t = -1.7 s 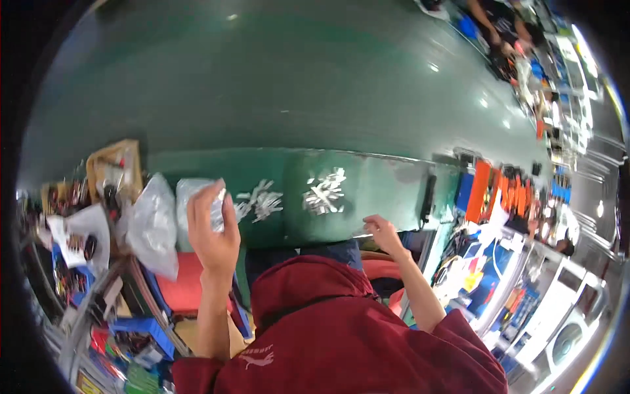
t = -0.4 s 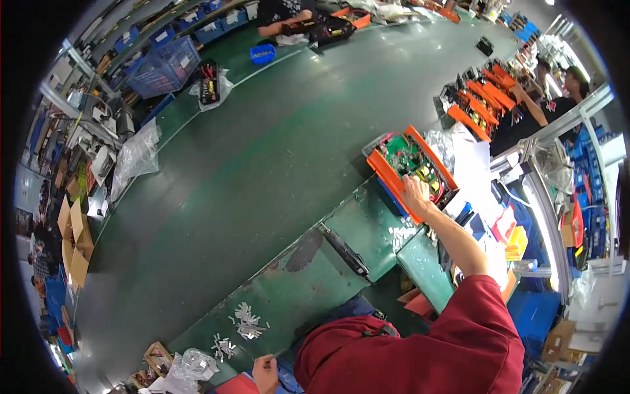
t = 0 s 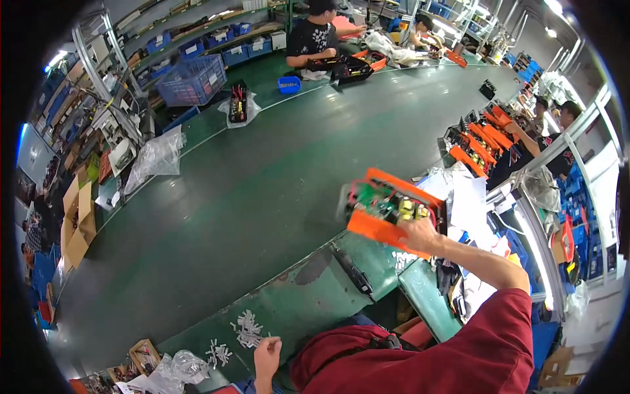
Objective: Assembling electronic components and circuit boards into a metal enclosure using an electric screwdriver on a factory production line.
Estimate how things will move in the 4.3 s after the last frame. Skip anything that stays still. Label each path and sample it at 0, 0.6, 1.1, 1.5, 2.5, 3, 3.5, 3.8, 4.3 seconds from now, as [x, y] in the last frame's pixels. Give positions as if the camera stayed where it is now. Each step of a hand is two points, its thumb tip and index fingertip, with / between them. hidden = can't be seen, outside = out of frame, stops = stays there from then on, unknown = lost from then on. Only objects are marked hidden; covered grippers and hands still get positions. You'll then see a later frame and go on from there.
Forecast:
orange metal enclosure with circuit board: [396, 213] [288, 287] [291, 293] [298, 287] [307, 287] stops
black end panel with sockets: [345, 203] [257, 315] [267, 310] [266, 310] [263, 311] [263, 311] [264, 304] [252, 306] [248, 311]
black electric screwdriver: [352, 272] hidden hidden hidden [381, 244] [383, 255] stops
left hand: [276, 344]/[275, 341] [243, 330]/[256, 320] outside outside outside [273, 335]/[264, 331] [266, 309]/[251, 310] [259, 311]/[243, 311] [259, 310]/[238, 308]
right hand: [400, 240]/[401, 230] [329, 291]/[322, 289] [339, 301]/[334, 301] [341, 312]/[335, 309] [385, 261]/[390, 250] [358, 269]/[355, 264] [345, 266]/[353, 252] [340, 270]/[343, 260] [341, 268]/[342, 261]

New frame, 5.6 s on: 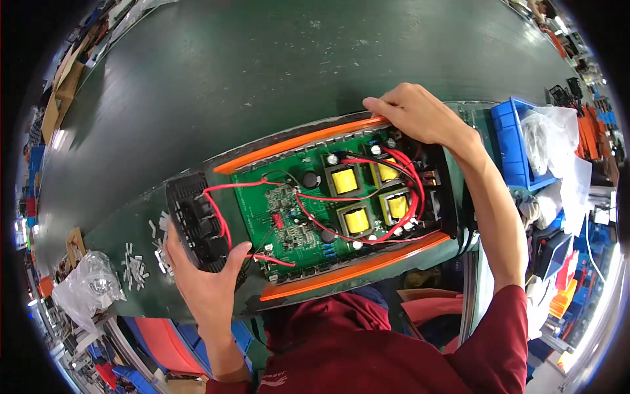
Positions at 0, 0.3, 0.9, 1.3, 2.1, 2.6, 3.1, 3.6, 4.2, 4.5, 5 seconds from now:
orange metal enclosure with circuit board: [340, 205] [333, 204] [328, 206] [326, 202] [337, 206] [348, 196] [352, 190] [358, 188] [339, 189] [336, 202] [336, 202]
black end panel with sockets: [199, 222] [194, 229] [197, 229] [199, 233] [206, 243] [204, 237] stops
left hand: [239, 245]/[174, 216] [236, 251]/[176, 228] [235, 246]/[178, 223] [239, 284]/[215, 275] [272, 299]/[261, 281] [259, 302]/[243, 279] [396, 253]/[424, 182] [399, 246]/[416, 204] [401, 247]/[408, 216] [470, 297]/[490, 241] outside
right hand: [366, 102]/[387, 117] [359, 107]/[364, 109] [277, 140]/[294, 138] [308, 111]/[311, 110] [450, 172]/[449, 162] [438, 172]/[429, 166] [436, 171]/[425, 169] [435, 174]/[422, 170] [436, 177]/[427, 171] [428, 180]/[424, 164] [444, 163]/[427, 162]

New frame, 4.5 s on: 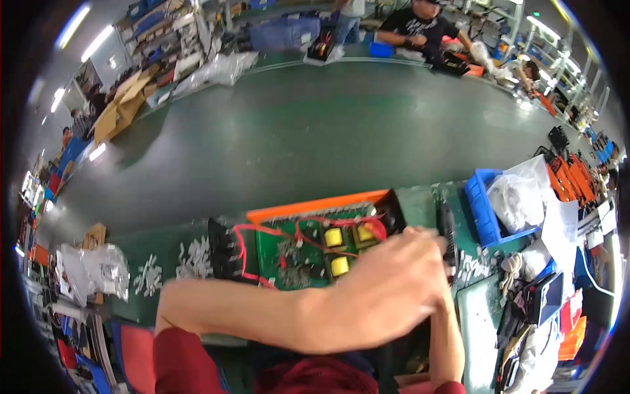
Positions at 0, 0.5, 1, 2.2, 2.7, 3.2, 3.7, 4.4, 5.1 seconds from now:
left hand: [430, 312]/[438, 260] [390, 373]/[377, 345] [253, 315]/[242, 259] [135, 344]/[138, 344] [266, 295]/[266, 277] [258, 322]/[250, 306] [257, 314]/[258, 309] [254, 312]/[255, 307] [249, 315]/[250, 307]
right hand: [404, 244]/[402, 233] [416, 228]/[406, 232] [416, 237]/[414, 235] [404, 221]/[400, 227] [410, 236]/[403, 240] [409, 233]/[402, 237] [406, 236]/[400, 233] stops

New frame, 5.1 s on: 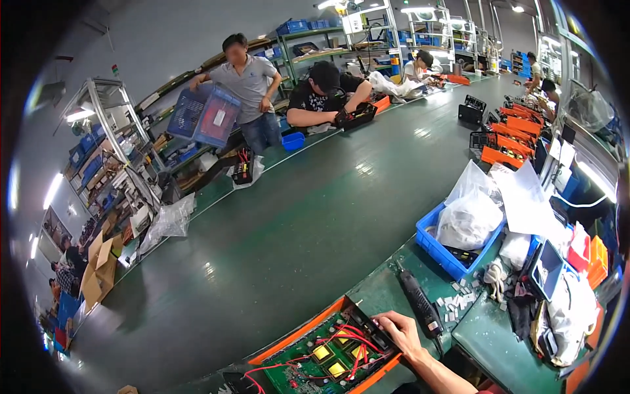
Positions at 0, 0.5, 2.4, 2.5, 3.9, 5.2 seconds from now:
black end panel with sockets: [236, 384] [236, 384] [236, 384] [236, 384] [252, 384] [250, 386]
right hand: [379, 321]/[373, 319] [381, 322]/[375, 319] [381, 315]/[375, 315] [381, 315]/[375, 315] [401, 312]/[392, 310] [427, 281]/[418, 274]

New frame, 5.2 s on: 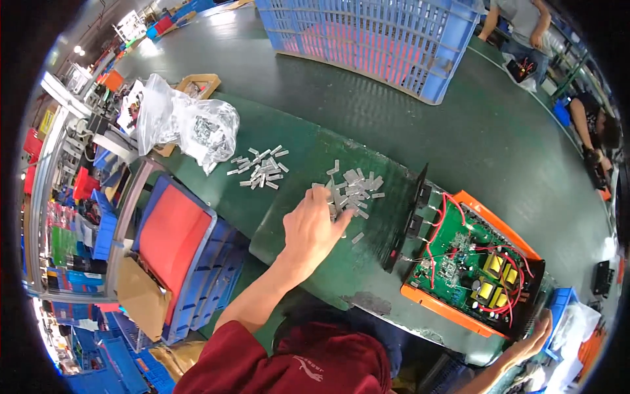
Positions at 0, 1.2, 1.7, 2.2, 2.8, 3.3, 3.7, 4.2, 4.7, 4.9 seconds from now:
black electric screwdriver: [522, 320] [522, 320] [522, 320] [522, 320] [522, 320] [522, 320] [522, 320] [525, 323] [460, 373] [421, 377]
metal tweezers: hidden [288, 241] [350, 255] [419, 268] [456, 286] [468, 298] [458, 298] [455, 296] [450, 312] [448, 313]
small metal clamp strip: hidden hidden hidden hidden hidden [471, 330] [467, 322] [469, 315] [472, 308] [470, 307]
left hand: [341, 210]/[324, 197] [299, 244]/[295, 234] [345, 272]/[347, 263] [422, 265]/[418, 259] [456, 295]/[461, 285] [469, 310]/[472, 297] [457, 306]/[459, 300] [457, 300]/[465, 298] [453, 311]/[466, 305] [452, 313]/[467, 306]
right hand: [543, 324]/[544, 311] [341, 233]/[341, 220] [382, 265]/[378, 251] [433, 328]/[433, 318] [462, 333]/[462, 326] [474, 333]/[477, 325] [467, 332]/[474, 324] [509, 339]/[526, 337] [436, 388]/[450, 378] [391, 392]/[404, 383]

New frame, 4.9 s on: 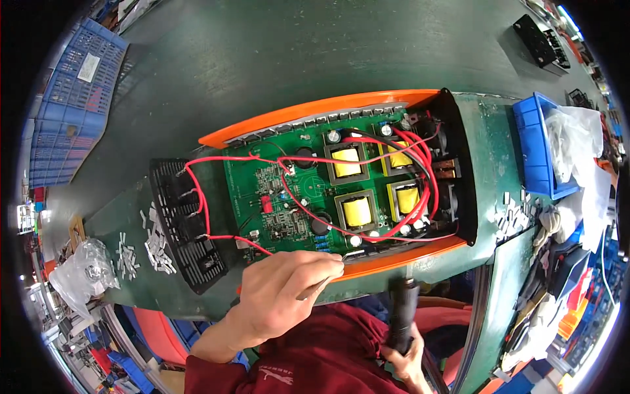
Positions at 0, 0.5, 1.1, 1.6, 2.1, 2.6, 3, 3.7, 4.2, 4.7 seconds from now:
orange metal enclosure with circuit board: [343, 185] [345, 186] [343, 187] [369, 182] [374, 176] [360, 176] [366, 171] [351, 177] [357, 177] [366, 164]
black electric screwdriver: [402, 315] [373, 323] [374, 327] [360, 321] [362, 320] [362, 318] [362, 320] [384, 316] [392, 324] [392, 325]
metal tweezers: [315, 288] [323, 281] [327, 280] [271, 319] [311, 301] [337, 287] [344, 274] [315, 202] hidden hidden
left hand: [334, 273]/[336, 264] [338, 270]/[337, 260] [336, 273]/[340, 262] [307, 282]/[320, 271] [339, 281]/[355, 255] [333, 277]/[346, 255] [340, 274]/[390, 228] [354, 279]/[401, 220] [362, 268]/[406, 217] [368, 269]/[391, 226]
right hand: [378, 350]/[390, 329] [396, 343]/[374, 328] [405, 333]/[358, 338] [354, 358]/[352, 341] [358, 357]/[355, 338] [358, 354]/[358, 333] [358, 356]/[357, 334] [373, 353]/[371, 343] [381, 351]/[380, 348] [383, 348]/[381, 345]

